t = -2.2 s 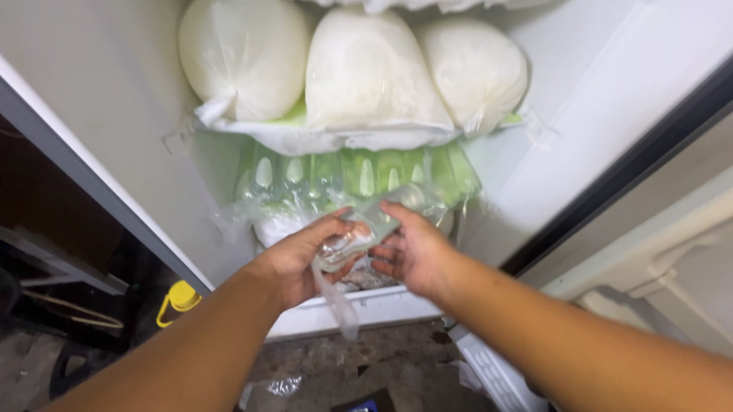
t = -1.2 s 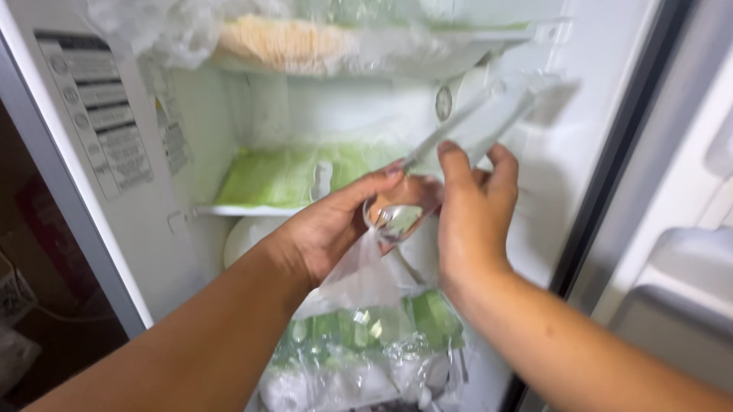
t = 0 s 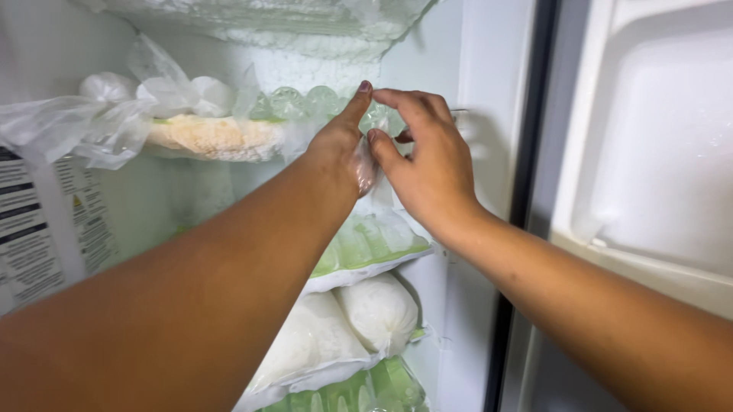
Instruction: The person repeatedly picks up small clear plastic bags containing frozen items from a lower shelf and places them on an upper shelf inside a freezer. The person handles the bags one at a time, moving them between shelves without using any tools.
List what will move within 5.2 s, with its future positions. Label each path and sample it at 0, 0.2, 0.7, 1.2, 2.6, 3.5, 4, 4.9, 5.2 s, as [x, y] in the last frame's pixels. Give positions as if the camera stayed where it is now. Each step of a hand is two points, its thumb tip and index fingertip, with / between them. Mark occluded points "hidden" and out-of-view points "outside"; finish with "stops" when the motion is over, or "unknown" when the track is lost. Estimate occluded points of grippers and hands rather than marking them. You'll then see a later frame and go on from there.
clear tube-shaped water bag: [381, 118] [391, 108] [364, 102] [351, 101] hidden hidden hidden hidden hidden
left hand: [361, 88]/[379, 133] [369, 76]/[378, 115] [347, 92]/[352, 117] [333, 93]/[347, 118] [325, 305]/[338, 308] outside outside outside outside
right hand: [377, 138]/[381, 94] [385, 121]/[389, 82] [373, 116]/[371, 83] [359, 116]/[364, 86] [355, 324]/[356, 313] outside outside outside outside

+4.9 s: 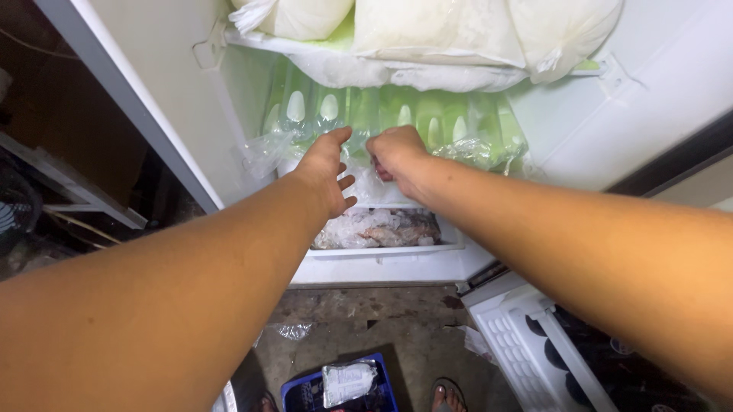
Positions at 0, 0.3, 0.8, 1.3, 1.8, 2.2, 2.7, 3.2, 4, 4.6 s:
clear tube-shaped water bag: [361, 126] [362, 156] [347, 163] [393, 142] outside outside hidden hidden hidden outside
left hand: [348, 129]/[337, 147] [356, 138]/[336, 157] [339, 171]/[338, 164] [365, 149]/[383, 148] outside/[485, 9] outside unknown
right hand: [367, 145]/[368, 152] [372, 189]/[360, 189] [382, 182]/[374, 192] [407, 129]/[401, 141] outside/[540, 2] unknown

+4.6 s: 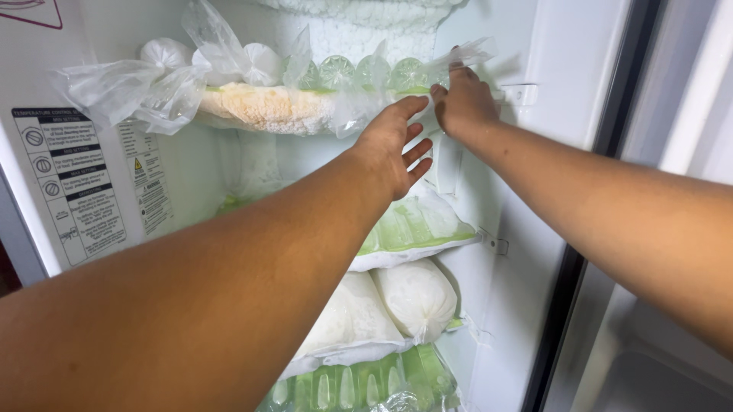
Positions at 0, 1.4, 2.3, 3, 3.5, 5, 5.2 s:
clear tube-shaped water bag: hidden [344, 372] [344, 372] [344, 372] [343, 384] outside outside
left hand: [426, 99]/[413, 105] [338, 269]/[343, 269] [300, 393]/[307, 390] outside outside outside outside
right hand: [436, 87]/[458, 52] [369, 278]/[367, 272] [334, 402]/[331, 400] outside outside outside [361, 409]/outside

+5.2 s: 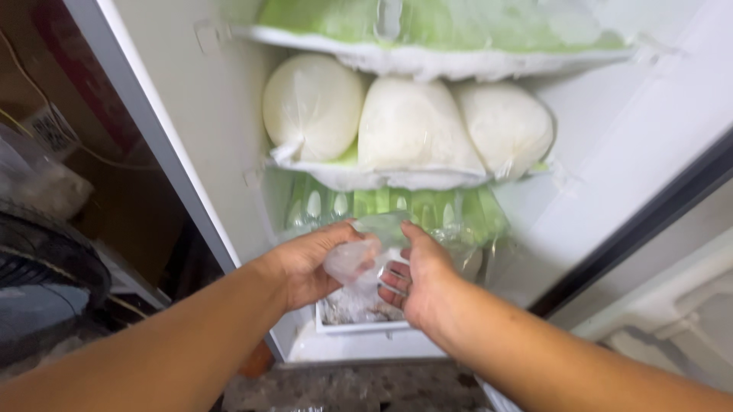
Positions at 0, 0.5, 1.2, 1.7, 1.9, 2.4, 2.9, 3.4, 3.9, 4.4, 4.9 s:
clear tube-shaped water bag: [378, 238] [455, 179] outside outside outside outside outside outside outside outside hidden
left hand: [361, 237]/[364, 229] [416, 184]/[429, 161] outside outside outside outside outside outside outside outside [378, 118]/[393, 132]
right hand: [407, 223]/[399, 248] [454, 166]/[454, 191] outside outside outside outside outside outside outside [502, 14]/outside [424, 155]/[426, 144]

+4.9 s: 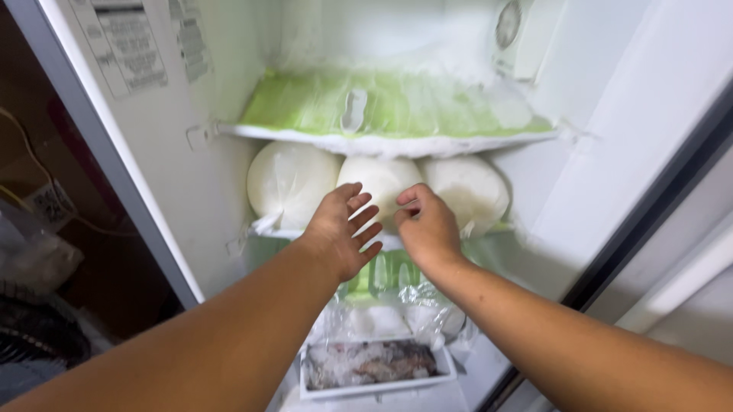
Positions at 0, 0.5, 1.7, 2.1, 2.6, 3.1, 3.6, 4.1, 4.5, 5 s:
clear tube-shaped water bag: hidden hidden [327, 285] [322, 306] [314, 322] [348, 315] [406, 257] [468, 114] outside outside
left hand: [356, 186]/[371, 196] [340, 260]/[353, 266] [307, 282]/[310, 294] [321, 278]/[314, 303] [323, 300]/[326, 307] [335, 309]/[341, 309] [359, 245]/[378, 248] [378, 132]/[401, 147] outside outside
right hand: [400, 214]/[402, 204] [373, 288]/[370, 283] [334, 299]/[327, 296] [328, 312]/[330, 301] [343, 307]/[347, 309] [370, 285]/[374, 302] [410, 229]/[423, 248] [439, 128]/[452, 127] outside outside

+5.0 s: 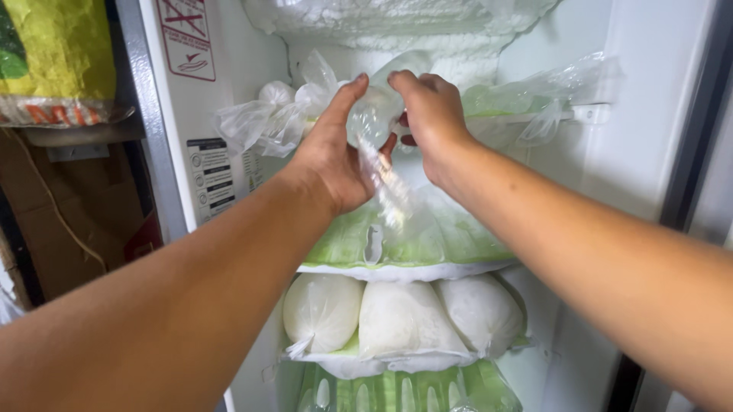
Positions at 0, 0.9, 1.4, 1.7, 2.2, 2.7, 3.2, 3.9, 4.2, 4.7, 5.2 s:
clear tube-shaped water bag: [380, 103] [406, 84] [401, 79] [397, 81] [394, 79] [394, 79] hidden hidden hidden hidden hidden
clear tube-shaped water bag: [415, 408] [415, 408] [415, 408] [415, 408] [415, 408] [415, 408] [415, 408] [415, 408] [415, 408] [415, 408] outside
left hand: [361, 75]/[386, 106] [375, 44]/[389, 96] [365, 59]/[386, 90] [370, 63]/[390, 92] [369, 78]/[393, 101] [377, 176]/[399, 183] [392, 313]/[409, 316] [402, 406]/[413, 411] outside outside outside
right hand: [393, 76]/[396, 90] [411, 124]/[403, 92] [400, 142]/[401, 83] [401, 144]/[400, 87] [400, 155]/[401, 100] [411, 230]/[402, 192] [425, 365]/[416, 326] outside outside outside outside

